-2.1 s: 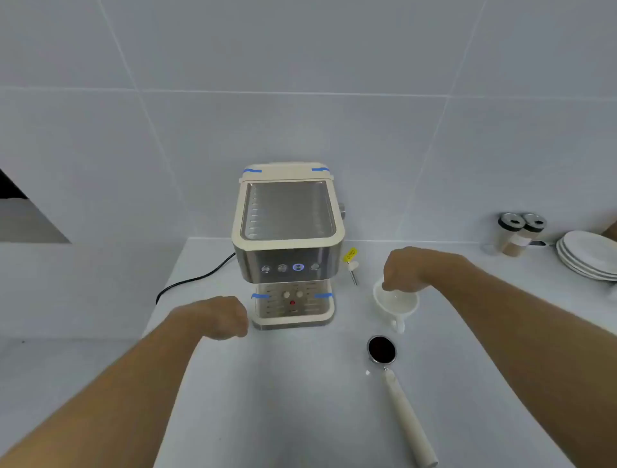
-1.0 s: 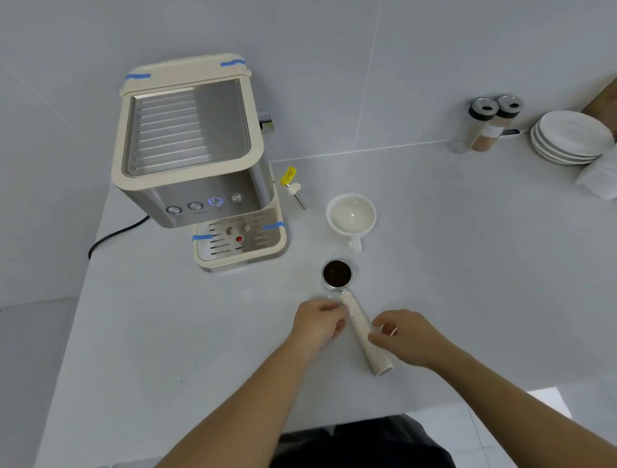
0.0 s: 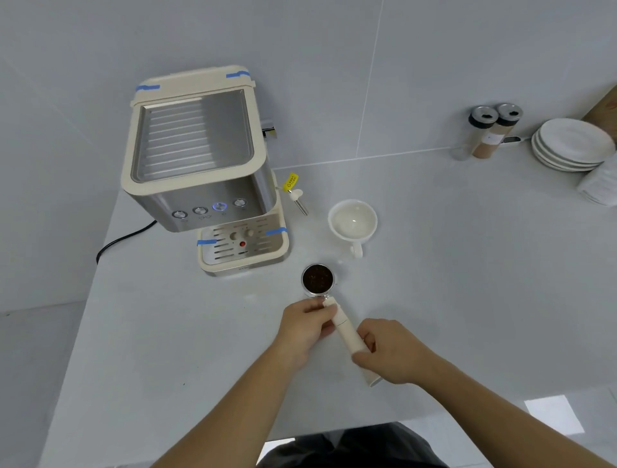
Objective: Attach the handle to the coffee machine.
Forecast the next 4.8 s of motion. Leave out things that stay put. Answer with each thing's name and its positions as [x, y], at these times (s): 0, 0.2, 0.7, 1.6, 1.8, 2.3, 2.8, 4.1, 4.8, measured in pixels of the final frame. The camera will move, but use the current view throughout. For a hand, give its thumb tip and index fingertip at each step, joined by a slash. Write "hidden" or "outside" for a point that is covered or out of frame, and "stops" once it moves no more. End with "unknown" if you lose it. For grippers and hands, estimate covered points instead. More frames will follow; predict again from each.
portafilter with cream handle: [341, 324] [328, 321] [287, 314] [257, 301] [249, 290] [239, 272] [228, 252] [196, 249] [176, 244]
left hand: [336, 309]/[338, 306] [320, 304]/[321, 299] [280, 293]/[282, 288] [168, 224]/[175, 212] [170, 162]/[171, 147] [219, 152]/[216, 118] stops
right hand: [353, 352]/[359, 345] [340, 352]/[345, 341] [295, 348]/[286, 328] [255, 333]/[251, 317] [244, 322]/[243, 308] [231, 302]/[228, 285] [218, 279]/[213, 261] [168, 269]/[184, 248] [149, 251]/[171, 240]

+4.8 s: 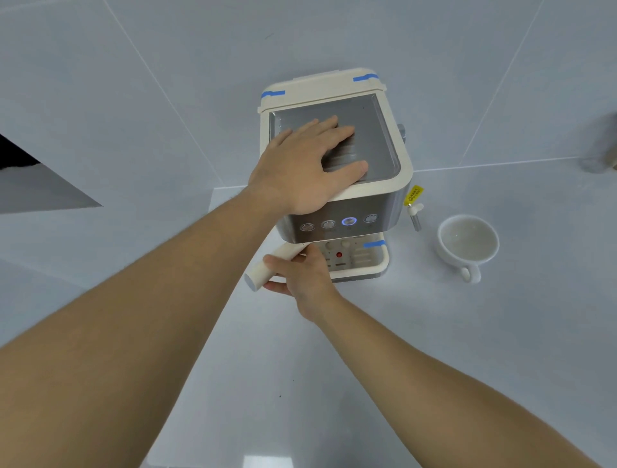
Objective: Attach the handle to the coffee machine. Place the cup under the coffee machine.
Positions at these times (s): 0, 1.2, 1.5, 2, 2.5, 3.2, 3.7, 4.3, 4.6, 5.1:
portafilter with cream handle: [286, 253] [323, 262] [334, 263] [336, 262] stops
left hand: [362, 162]/[350, 126] [362, 162]/[352, 128] [360, 164]/[356, 127] [360, 164]/[356, 127] [359, 164]/[356, 127] [356, 172]/[339, 179] [425, 242]/[430, 230] [456, 275]/[463, 275] [463, 253]/[469, 248] [462, 256]/[461, 249]
right hand: [264, 259]/[279, 248] [304, 286]/[304, 262] [318, 278]/[315, 267] [320, 279]/[317, 268] [329, 283]/[323, 269] [367, 282]/[359, 274] [503, 230]/[479, 224] [522, 244]/[513, 240] [499, 241]/[489, 235] [496, 242]/[485, 233]

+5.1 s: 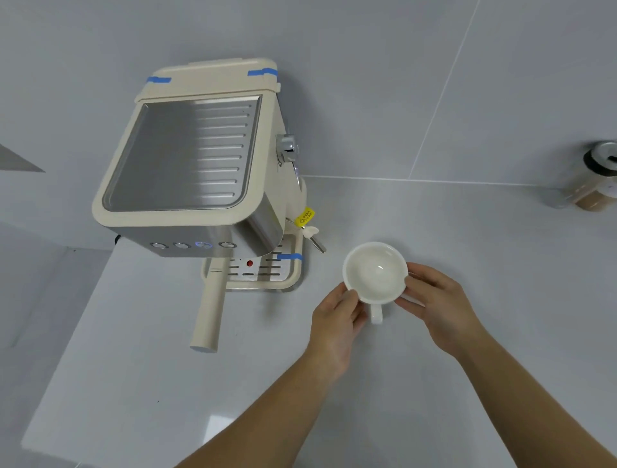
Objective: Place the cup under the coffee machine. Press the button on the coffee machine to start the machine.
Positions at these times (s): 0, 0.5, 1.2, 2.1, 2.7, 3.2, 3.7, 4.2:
white ceramic cup: [375, 274] [301, 308] [265, 273] [257, 256] [255, 258] stops
left hand: [362, 288]/[366, 279] [292, 333]/[294, 316] [265, 302]/[259, 285] [276, 285]/[256, 268] [277, 289]/[260, 269] [268, 335]/[277, 317] [139, 318]/[144, 301] [185, 259]/[181, 194]
right hand: [402, 278]/[395, 265] [328, 312]/[318, 286] [292, 279]/[278, 257] [278, 261]/[271, 249] [273, 270]/[262, 263] [298, 291]/[291, 287] [264, 243]/[248, 229] [223, 230]/[225, 213]

